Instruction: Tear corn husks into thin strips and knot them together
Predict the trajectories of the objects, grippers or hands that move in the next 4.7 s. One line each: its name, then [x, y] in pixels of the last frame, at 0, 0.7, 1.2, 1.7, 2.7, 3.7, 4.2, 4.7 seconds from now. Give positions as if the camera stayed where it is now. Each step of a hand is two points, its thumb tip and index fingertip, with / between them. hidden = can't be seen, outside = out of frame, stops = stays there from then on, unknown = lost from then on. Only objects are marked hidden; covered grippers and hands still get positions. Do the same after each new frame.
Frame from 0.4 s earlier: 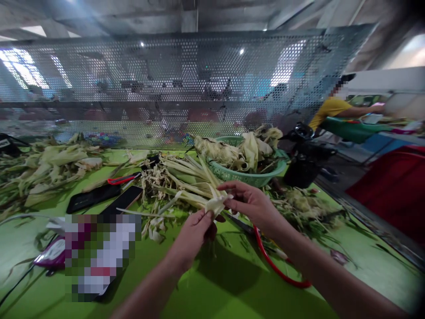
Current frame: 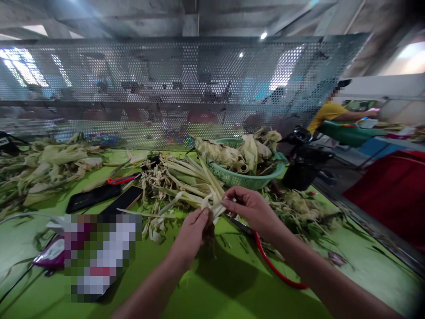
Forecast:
pale corn husk strips: [211, 207] [203, 204] [196, 201] [193, 196] [197, 197] [200, 202] stops
scissors with red and yellow handles: [263, 245] [265, 245] [280, 238] [278, 242] [273, 246] [268, 240] [278, 238] [281, 242]
left hand: [211, 208]/[214, 221] [205, 206]/[205, 212] [201, 204]/[201, 213] [195, 202]/[199, 205] [197, 203]/[201, 206] [205, 210]/[205, 216] stops
right hand: [222, 201]/[225, 203] [277, 250]/[263, 236] [281, 244]/[267, 218] [260, 243]/[250, 229] [248, 248]/[240, 235] [248, 247]/[243, 229] [257, 244]/[252, 229] [235, 215]/[237, 222]

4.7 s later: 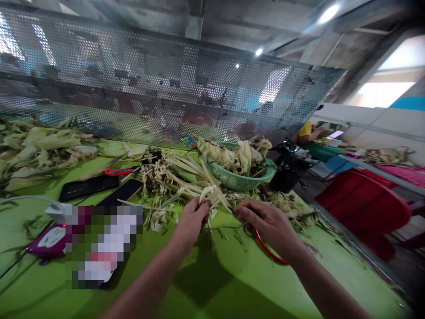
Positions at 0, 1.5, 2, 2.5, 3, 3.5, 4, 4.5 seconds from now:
pale corn husk strips: [207, 196] [218, 201] [218, 210] [220, 209] [222, 212] [221, 215] [215, 222] [222, 211]
left hand: [212, 202]/[211, 207] [217, 205]/[220, 210] [215, 202]/[214, 211] [220, 207]/[219, 213] [218, 204]/[216, 216] [218, 203]/[216, 211] [210, 202]/[211, 207] [221, 208]/[223, 207]
right hand: [240, 208]/[239, 216] [227, 202]/[226, 204] [227, 204]/[226, 203] [229, 202]/[230, 198] [234, 202]/[235, 201] [229, 207]/[228, 207] [226, 212]/[227, 212] [227, 205]/[229, 200]

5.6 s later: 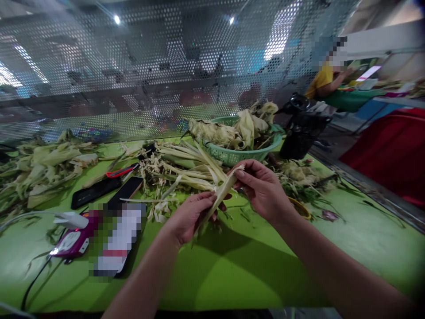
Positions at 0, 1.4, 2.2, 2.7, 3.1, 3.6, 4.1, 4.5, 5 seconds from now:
pale corn husk strips: [220, 195] [178, 158] [209, 173] [195, 164] [185, 158] [179, 158] [180, 158] [181, 158] [189, 163]
small corn husk scrap: hidden [203, 211] [213, 193] [227, 182] hidden hidden hidden hidden hidden
left hand: [218, 198]/[224, 199] [174, 172]/[175, 183] [202, 187]/[205, 200] [189, 179]/[190, 191] [181, 175]/[184, 184] [177, 174]/[180, 183] [178, 176]/[180, 183] [179, 176]/[182, 185] [183, 177]/[187, 189]
right hand: [237, 172]/[239, 171] [206, 207]/[203, 206] [215, 193]/[215, 194] [225, 182]/[226, 177] unknown

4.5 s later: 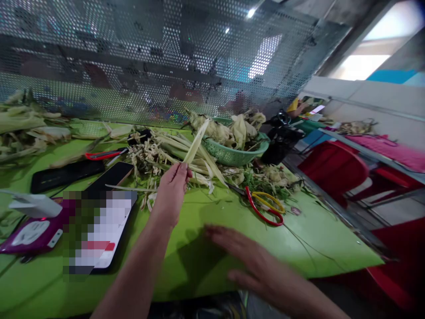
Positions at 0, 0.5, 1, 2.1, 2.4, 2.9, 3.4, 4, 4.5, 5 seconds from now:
pale corn husk strips: [194, 146] [200, 152] [206, 161] [230, 189] [254, 211] [276, 182] [220, 179] [256, 233] [228, 186] [236, 227]
left hand: [190, 164]/[190, 174] [192, 166]/[193, 179] [197, 172]/[196, 186] [214, 189]/[212, 199] [222, 202]/[222, 212] [256, 193]/[250, 211] [203, 181]/[204, 189] [237, 209]/[235, 218] [201, 179]/[200, 189] [222, 210]/[221, 216]
right hand: [224, 274]/[208, 232] [221, 214]/[214, 199] [208, 182]/[207, 183] [239, 181]/[234, 187] [270, 204]/[263, 208] [250, 190]/[243, 195] [225, 203]/[221, 206] [237, 183]/[235, 185] [221, 200]/[217, 205] [234, 185]/[231, 188]

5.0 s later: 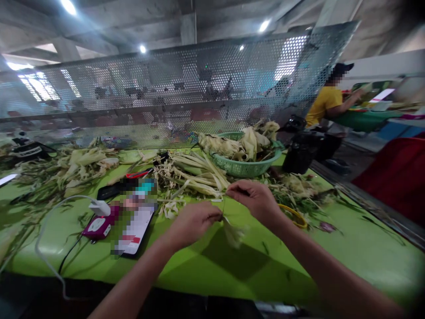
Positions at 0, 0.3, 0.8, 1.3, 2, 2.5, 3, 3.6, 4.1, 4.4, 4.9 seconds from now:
pale corn husk strips: [230, 231] [223, 195] [221, 190] [218, 191] [221, 207] [220, 193] [226, 190] [213, 191] [211, 200] [209, 205] [203, 209]
left hand: [217, 215]/[220, 221] [204, 190]/[205, 198] [200, 187]/[201, 194] [200, 191]/[203, 195] [214, 207]/[217, 210] [205, 187]/[208, 193] [211, 190]/[213, 193] [213, 206]/[216, 204] [208, 218]/[216, 219] [202, 211]/[202, 214] [205, 207]/[205, 211]
right hand: [226, 193]/[227, 197] [215, 206]/[215, 206] [213, 207]/[214, 213] [210, 206]/[207, 193] [219, 198]/[220, 199] [212, 195]/[213, 199] unknown

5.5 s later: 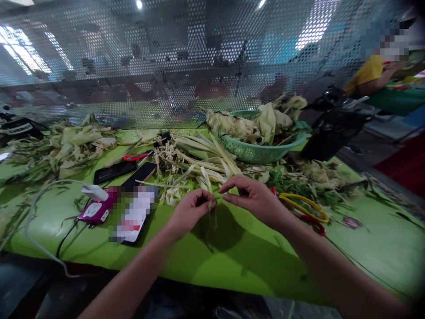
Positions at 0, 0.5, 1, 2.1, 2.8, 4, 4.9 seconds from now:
pale corn husk strips: [210, 194] [214, 197] [211, 197] [212, 198] [214, 198] [216, 207] [218, 204]
left hand: [215, 203]/[214, 203] [215, 201]/[210, 199] [211, 205]/[210, 200] [205, 199]/[214, 198] [205, 199]/[215, 200] [207, 193]/[202, 200] [216, 206]/[213, 204]
right hand: [224, 194]/[221, 193] [222, 202]/[222, 205] [221, 204]/[218, 204] [215, 201]/[212, 199] [221, 197]/[221, 196] [228, 199]/[232, 199] [221, 195]/[222, 199]

